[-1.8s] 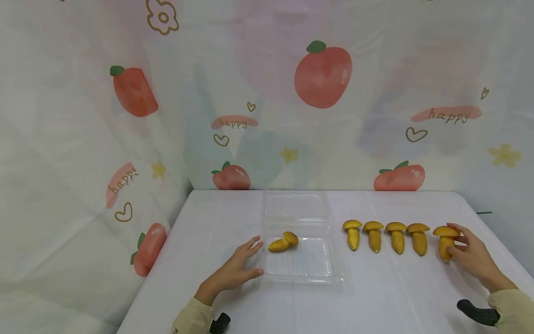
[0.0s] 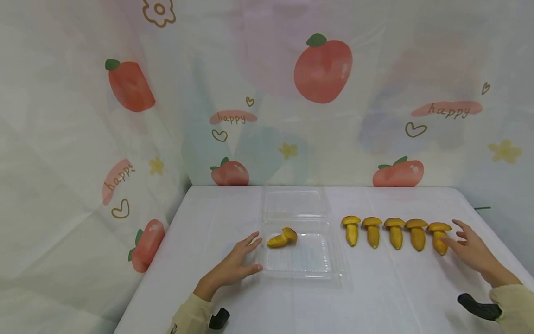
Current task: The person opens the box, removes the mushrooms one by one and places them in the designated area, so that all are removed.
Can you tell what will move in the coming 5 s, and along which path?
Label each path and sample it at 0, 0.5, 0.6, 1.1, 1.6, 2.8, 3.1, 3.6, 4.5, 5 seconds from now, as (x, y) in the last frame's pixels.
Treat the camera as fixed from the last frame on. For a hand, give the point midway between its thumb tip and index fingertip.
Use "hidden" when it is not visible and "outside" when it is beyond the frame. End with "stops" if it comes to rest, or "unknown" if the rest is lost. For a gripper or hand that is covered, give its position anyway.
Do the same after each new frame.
yellow mushroom: (283, 238) (283, 238) (283, 238) (283, 238) (283, 238) (283, 238) (283, 238) (283, 238) (282, 240) (293, 246)
right hand: (456, 226) (450, 217) (445, 216) (416, 217) (388, 219) (333, 228) (318, 232) (302, 244) (292, 241) (296, 245)

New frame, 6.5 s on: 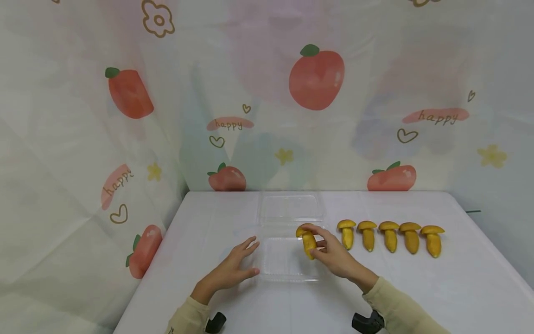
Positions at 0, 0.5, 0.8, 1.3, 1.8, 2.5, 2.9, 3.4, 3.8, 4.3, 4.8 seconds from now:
yellow mushroom: (308, 240) (328, 237) (337, 234) (351, 231) (365, 230) (392, 230) (405, 229) (421, 228) (435, 227) (448, 228) (457, 231)
right hand: (315, 238) (335, 234) (343, 232) (358, 229) (371, 228) (400, 226) (411, 227) (428, 225) (439, 223) (452, 225) (465, 228)

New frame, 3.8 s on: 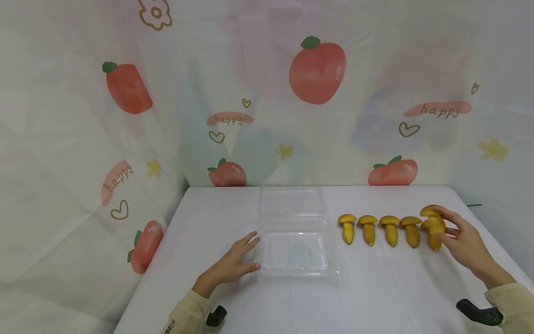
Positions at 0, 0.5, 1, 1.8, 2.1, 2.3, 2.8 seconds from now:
yellow mushroom: (436, 222) (449, 223) (458, 225) (462, 233) (459, 233) (457, 234) hidden
right hand: (440, 218) (453, 219) (466, 222) (470, 232) (467, 232) (464, 232) unknown

